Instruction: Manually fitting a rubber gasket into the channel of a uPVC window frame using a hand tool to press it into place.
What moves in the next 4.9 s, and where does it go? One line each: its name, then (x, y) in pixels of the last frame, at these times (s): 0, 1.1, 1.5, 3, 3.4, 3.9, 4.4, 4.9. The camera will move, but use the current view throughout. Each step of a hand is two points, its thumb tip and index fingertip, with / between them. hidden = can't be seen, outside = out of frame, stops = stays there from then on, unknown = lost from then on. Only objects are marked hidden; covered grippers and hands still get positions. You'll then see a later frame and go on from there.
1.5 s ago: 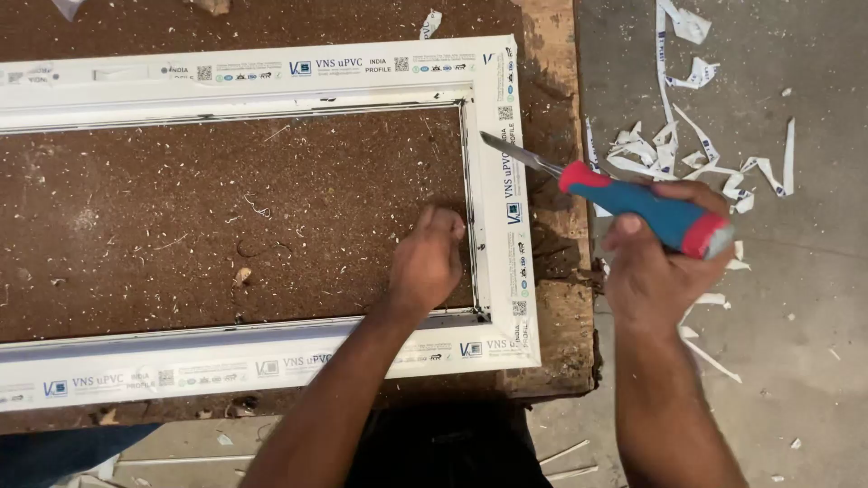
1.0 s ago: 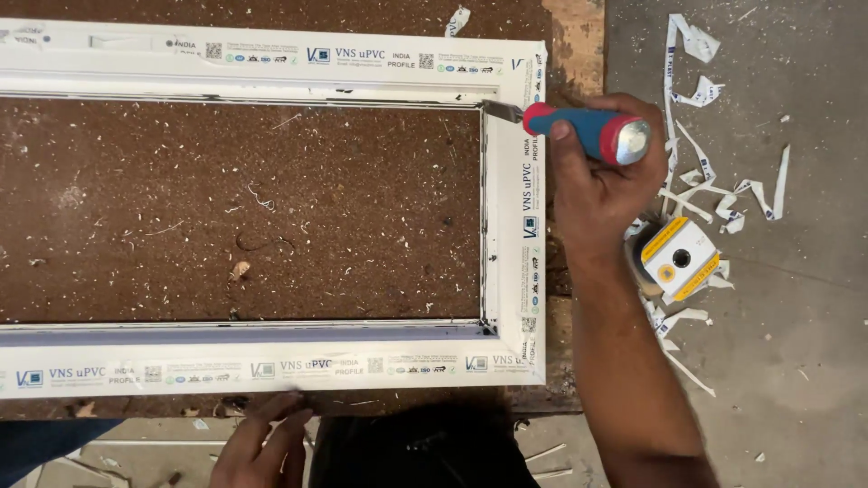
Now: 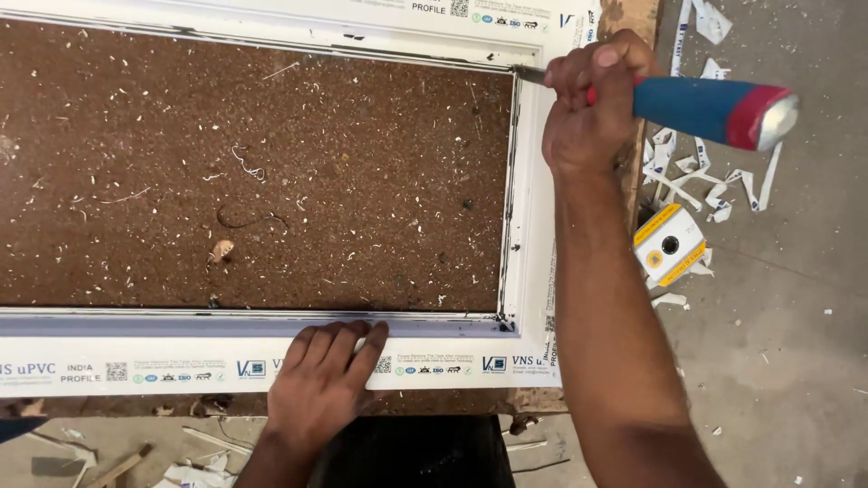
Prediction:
chisel with blue and red handle: (654, 99) (668, 343) (671, 321) (667, 64) outside (432, 100) (440, 241) (495, 327)
left hand: (368, 378)/(378, 322) (422, 387)/(389, 316) (425, 394)/(394, 327) outside/(297, 466) (455, 380)/(448, 311) (452, 365)/(442, 306) (441, 347)/(437, 342) (456, 342)/(450, 323)
right hand: (609, 51)/(604, 80) (616, 298)/(610, 308) (615, 293)/(611, 305) (580, 45)/(571, 75) (449, 22)/(468, 23) (435, 125)/(445, 107) (438, 248)/(452, 235) (452, 337)/(477, 326)

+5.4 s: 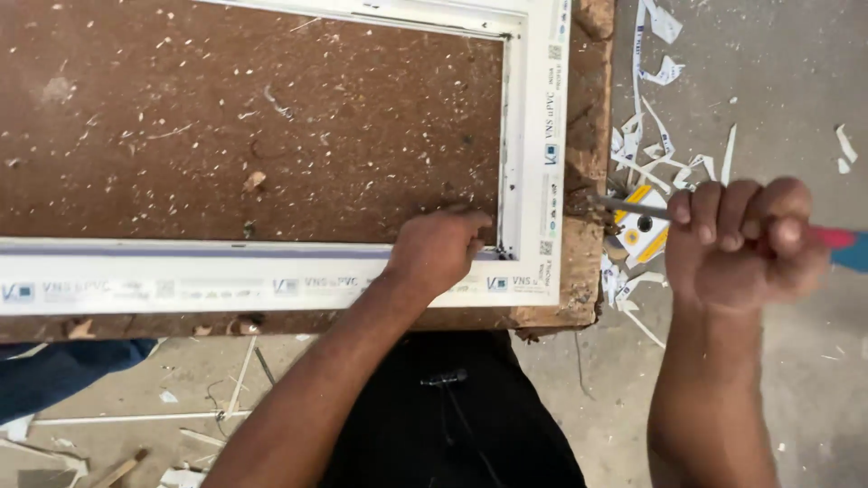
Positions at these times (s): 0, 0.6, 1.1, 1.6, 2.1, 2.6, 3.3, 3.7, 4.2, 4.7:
chisel with blue and red handle: (773, 230) (723, 249) (605, 193) (636, 104) (617, 52) (623, 50) (631, 115) (622, 80) (614, 62) (621, 66)
left hand: (487, 248)/(489, 230) (499, 250)/(505, 251) (456, 322)/(450, 321) (370, 347)/(362, 332) (443, 303)/(448, 255) (438, 276)/(449, 246) (443, 277)/(453, 244) (445, 295)/(450, 253) stops
right hand: (776, 229)/(739, 243) (748, 237)/(696, 239) (621, 178)/(574, 170) (632, 60)/(598, 64) (599, 19)/(592, 33) (624, 10)/(596, 53) (593, 82)/(592, 108) (581, 74)/(582, 90) (585, 45)/(585, 65) (589, 41)/(593, 63)

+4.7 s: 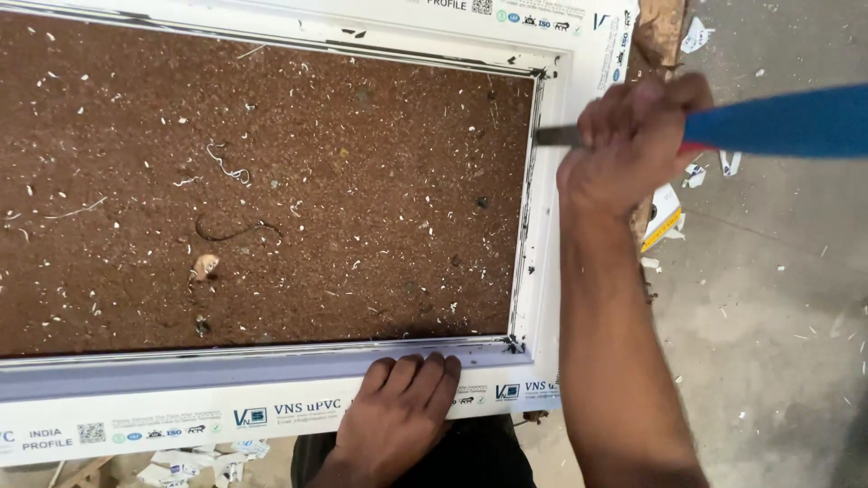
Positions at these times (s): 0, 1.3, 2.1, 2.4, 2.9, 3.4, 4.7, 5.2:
chisel with blue and red handle: (698, 131) (679, 293) (657, 327) (659, 332) (694, 355) (667, 324) (764, 371) (706, 353)
left hand: (442, 404)/(449, 357) (501, 330)/(502, 315) (480, 376)/(488, 337) (482, 374)/(490, 336) (489, 397)/(487, 344) (484, 384)/(483, 334) (498, 303)/(515, 296) (512, 289)/(511, 277)
right hand: (654, 86)/(655, 117) (612, 285)/(607, 296) (607, 322)/(615, 326) (618, 317)/(622, 319) (620, 332)/(625, 337) (611, 312)/(613, 320) (744, 364)/(709, 359) (647, 328)/(632, 317)

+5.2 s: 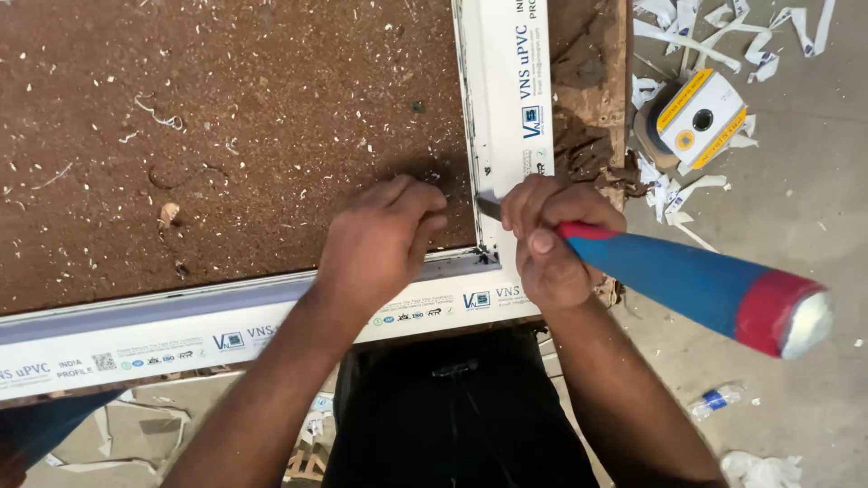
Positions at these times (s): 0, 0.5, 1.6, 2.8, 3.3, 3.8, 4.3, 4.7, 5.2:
chisel with blue and red handle: (624, 258) (543, 332) (586, 256) (601, 312) (598, 323) (699, 349) (716, 339) (721, 307) (743, 186)
left hand: (439, 222)/(435, 209) (452, 261)/(440, 213) (451, 259)/(442, 241) (466, 256)/(461, 259) (464, 257)/(458, 256) (452, 251)/(474, 246) (449, 249)/(469, 242) (445, 243)/(482, 227) (391, 165)/(391, 144)
right hand: (545, 235)/(548, 230) (476, 306)/(497, 292) (513, 232)/(521, 232) (531, 268)/(550, 269) (535, 276)/(543, 278) (660, 322)/(648, 332) (693, 324)/(683, 336) (709, 292)/(693, 304) (701, 164)/(714, 172)

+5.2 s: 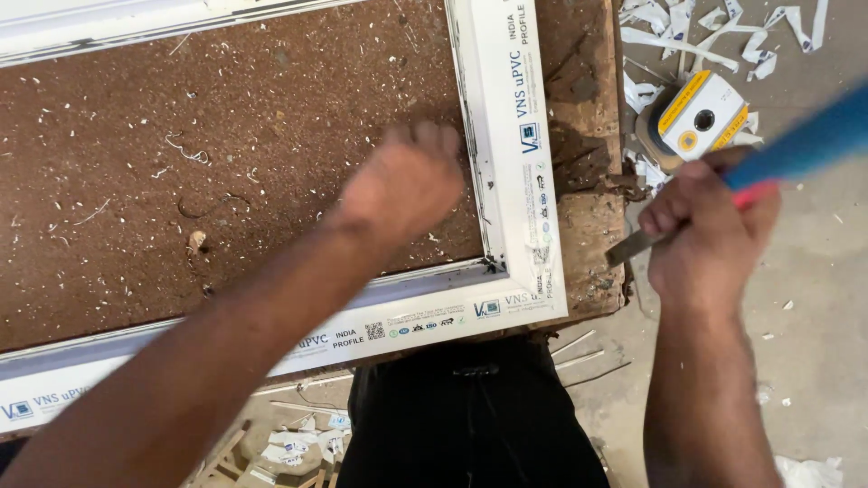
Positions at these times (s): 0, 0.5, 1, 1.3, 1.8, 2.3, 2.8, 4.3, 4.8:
chisel with blue and red handle: (739, 186) (716, 228) (684, 235) (600, 185) (587, 194) (603, 226) (584, 139) outside (653, 160)
left hand: (402, 177)/(401, 158) (465, 247)/(471, 229) (455, 211)/(471, 198) (449, 211)/(460, 203) (467, 198)/(468, 178) (444, 140)/(445, 134) (411, 131)/(415, 122) (481, 348)/(462, 298) (476, 234)/(464, 198)
right hand: (698, 167)/(711, 174) (712, 219)/(687, 227) (652, 218)/(633, 234) (540, 174)/(544, 187) (543, 168)/(552, 189) (549, 197)/(565, 205) (522, 132)/(532, 145) outside (618, 133)/(611, 150)

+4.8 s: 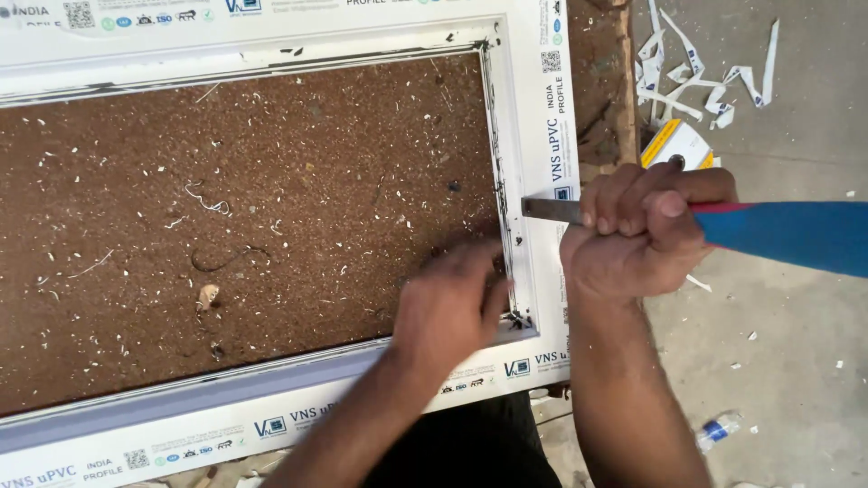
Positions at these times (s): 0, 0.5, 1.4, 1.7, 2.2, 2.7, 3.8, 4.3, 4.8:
chisel with blue and red handle: (705, 224) (736, 242) (633, 150) (616, 170) (604, 82) (589, 111) (746, 171) (725, 145) (718, 144)
left hand: (511, 285)/(495, 248) (491, 181)/(494, 165) (515, 264)/(481, 233) (511, 266)/(477, 261) (506, 276)/(481, 274) (503, 279)/(484, 279) (479, 129)/(465, 128) (417, 70)/(394, 18) (483, 109)/(473, 111)
right hand: (671, 198)/(656, 210) (700, 222)/(684, 234) (563, 145)/(577, 161) (559, 156)/(570, 184) (551, 70)/(570, 89) (531, 113)/(548, 127) (720, 147)/(712, 166) (683, 129)/(680, 141) (663, 131)/(664, 138)

